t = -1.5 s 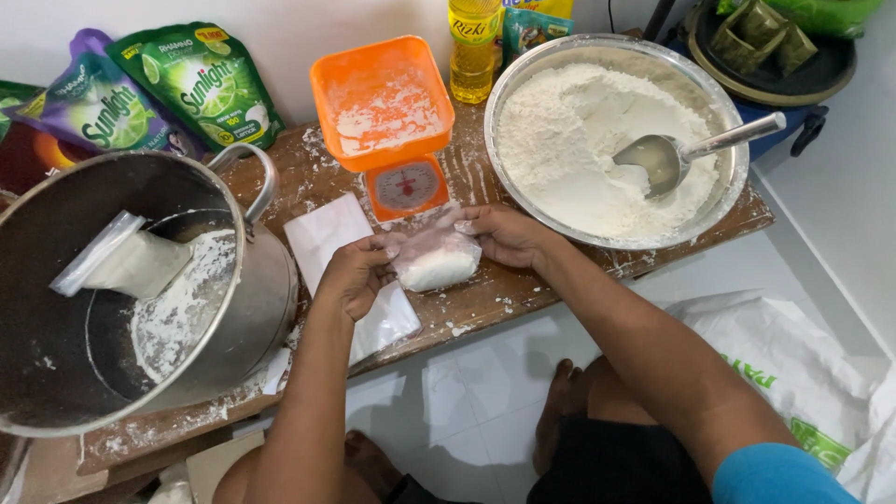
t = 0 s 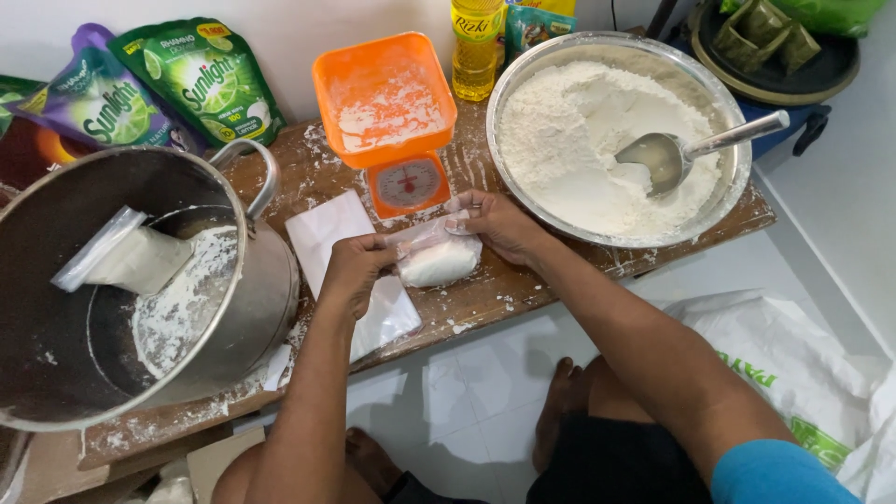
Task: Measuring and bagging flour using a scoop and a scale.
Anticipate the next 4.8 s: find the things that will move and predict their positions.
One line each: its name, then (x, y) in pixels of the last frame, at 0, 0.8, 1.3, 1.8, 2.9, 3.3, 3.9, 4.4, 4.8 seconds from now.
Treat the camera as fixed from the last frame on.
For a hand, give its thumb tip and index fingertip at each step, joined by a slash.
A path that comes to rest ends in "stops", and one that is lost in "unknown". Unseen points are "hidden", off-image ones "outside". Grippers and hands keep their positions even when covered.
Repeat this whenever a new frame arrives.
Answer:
left hand: (409, 249)/(404, 241) (402, 251)/(403, 233) (390, 248)/(398, 230) (396, 237)/(400, 230) (403, 240)/(402, 228) (402, 245)/(398, 229) (388, 241)/(394, 226) (398, 235)/(392, 218) (397, 240)/(392, 219)
right hand: (448, 228)/(447, 209) (458, 225)/(447, 216) (463, 216)/(455, 212) (466, 214)/(455, 214) (454, 226)/(445, 214) (455, 222)/(446, 209) (462, 210)/(455, 204) (463, 212)/(449, 209) (445, 223)/(443, 211)

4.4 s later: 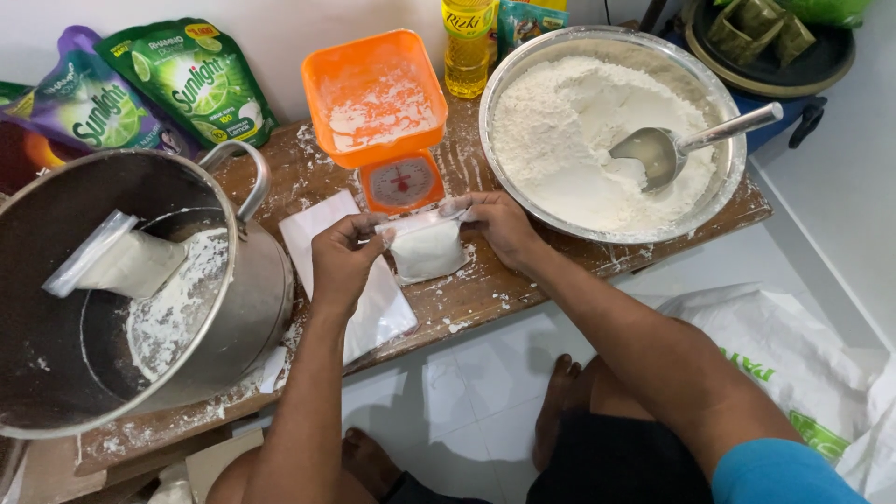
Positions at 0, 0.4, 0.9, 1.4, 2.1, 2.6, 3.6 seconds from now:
small clear plastic bag of flour: (426, 246) (423, 248) (426, 251) (427, 253) (429, 252) (436, 257) (220, 212)
left hand: (392, 235)/(386, 219) (391, 240)/(386, 219) (402, 240)/(400, 234) (408, 240)/(413, 232) (402, 238)/(411, 230) (412, 244)/(417, 237) (121, 179)/(135, 171)
right hand: (457, 212)/(443, 209) (439, 223)/(437, 211) (439, 228)/(439, 211) (444, 232)/(448, 227) (451, 225)/(451, 228) (458, 226)/(454, 220) (227, 130)/(231, 132)

